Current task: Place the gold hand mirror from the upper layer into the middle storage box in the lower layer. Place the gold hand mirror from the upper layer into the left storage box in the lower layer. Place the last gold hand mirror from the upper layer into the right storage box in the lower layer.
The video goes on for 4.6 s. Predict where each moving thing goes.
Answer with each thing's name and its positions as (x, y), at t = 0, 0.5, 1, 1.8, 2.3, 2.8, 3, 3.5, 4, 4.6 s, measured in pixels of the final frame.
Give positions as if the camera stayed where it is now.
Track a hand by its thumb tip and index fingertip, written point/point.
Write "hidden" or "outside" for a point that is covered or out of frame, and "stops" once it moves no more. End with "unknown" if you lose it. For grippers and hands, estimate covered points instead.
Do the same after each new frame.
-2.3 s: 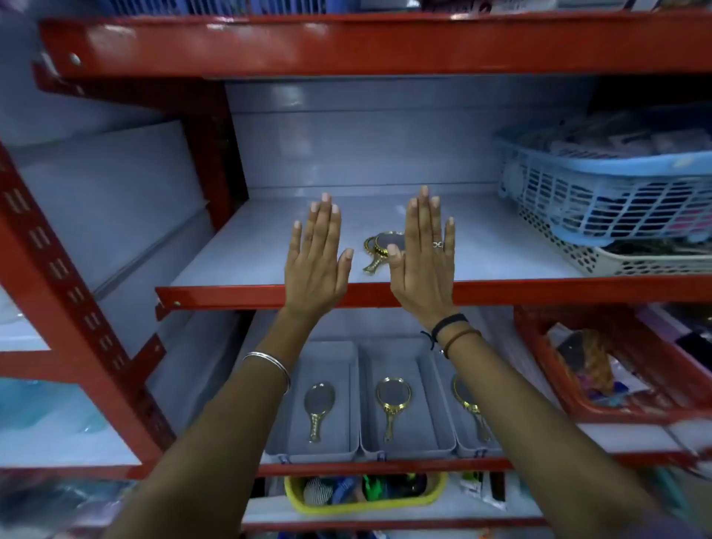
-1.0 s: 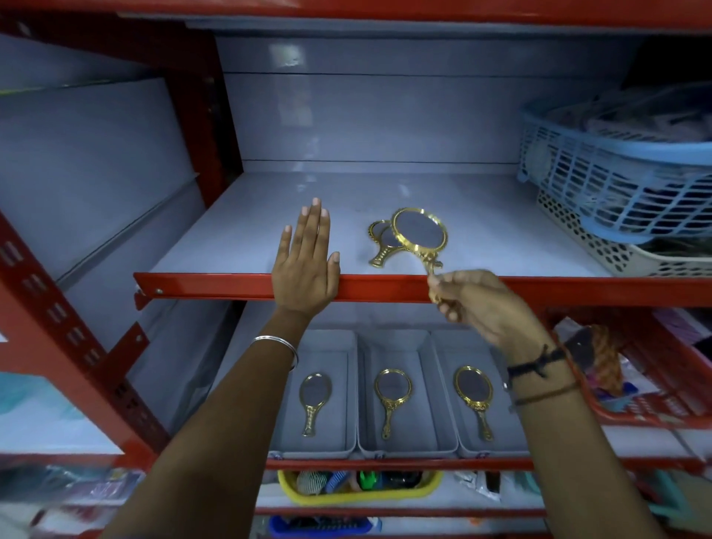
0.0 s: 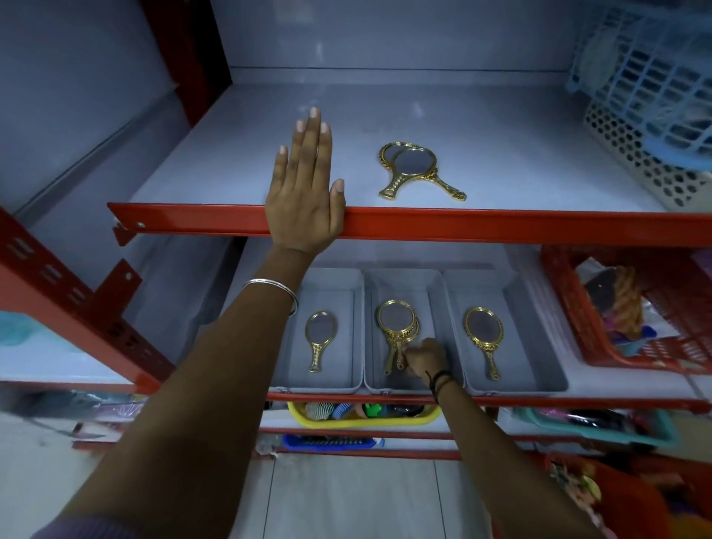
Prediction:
small oval gold hand mirror: (409, 168) (401, 161) (407, 152) (318, 326) (321, 333) stops
ornate oval gold hand mirror: (400, 158) (400, 158) (400, 158) (400, 158) (400, 158) (415, 162) (415, 161) (443, 120) (506, 308) (489, 332)
left hand: (334, 174)/(312, 126) (317, 171)/(296, 121) (318, 176)/(300, 126) (304, 179)/(287, 128) (306, 178)/(289, 127) (344, 174)/(325, 120) (372, 169)/(352, 113) stops
right hand: (403, 349)/(404, 361) (385, 156)/(399, 173) (404, 163)/(408, 166) (321, 353)/(319, 353) (320, 295)/(329, 310) (447, 178)/(453, 173) (452, 183)/(448, 170) (450, 160)/(455, 167) (515, 358)/(517, 359) (489, 358)/(498, 363)

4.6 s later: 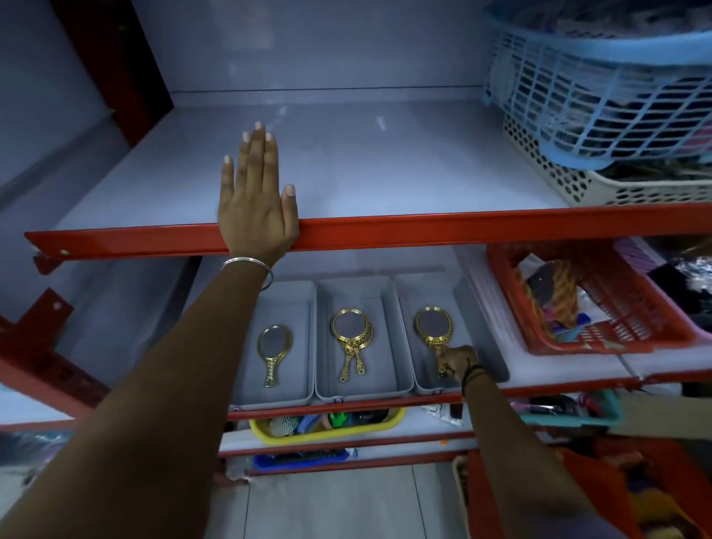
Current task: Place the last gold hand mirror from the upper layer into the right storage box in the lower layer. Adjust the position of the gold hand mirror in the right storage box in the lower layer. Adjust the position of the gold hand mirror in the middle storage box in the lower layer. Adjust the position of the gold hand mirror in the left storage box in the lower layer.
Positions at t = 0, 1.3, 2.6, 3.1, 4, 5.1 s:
left hand: (287, 183)/(265, 134) (432, 363)/(424, 351) (376, 322)/(382, 322) (343, 357)/(341, 359) (350, 364)/(357, 368) (250, 361)/(253, 363)
right hand: (439, 357)/(447, 361) (439, 357)/(434, 362) (434, 316)/(431, 319) (366, 358)/(364, 362) (372, 367)/(362, 370) (292, 352)/(285, 356)

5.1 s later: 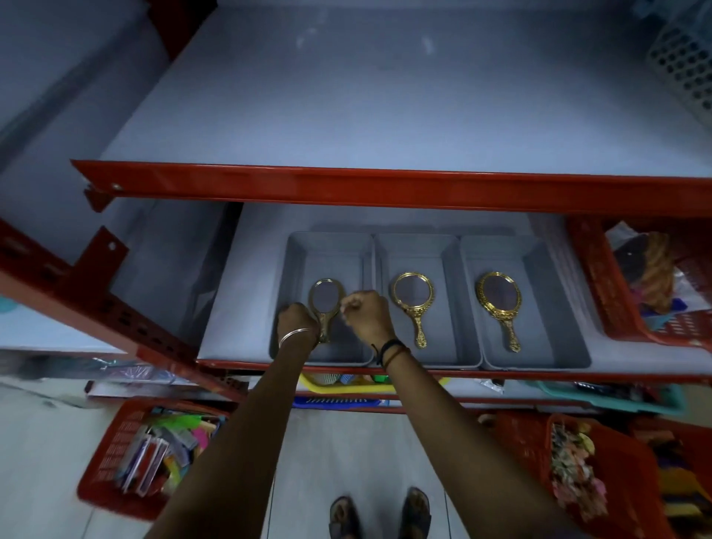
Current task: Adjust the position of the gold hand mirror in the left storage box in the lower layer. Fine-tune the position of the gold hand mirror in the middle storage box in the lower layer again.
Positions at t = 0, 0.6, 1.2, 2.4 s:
left hand: (305, 316)/(306, 317) (313, 322)/(317, 323) (307, 302)/(313, 300) (409, 330)/(409, 334)
right hand: (350, 311)/(342, 314) (336, 325)/(328, 330) (359, 295)/(357, 294) (431, 328)/(422, 334)

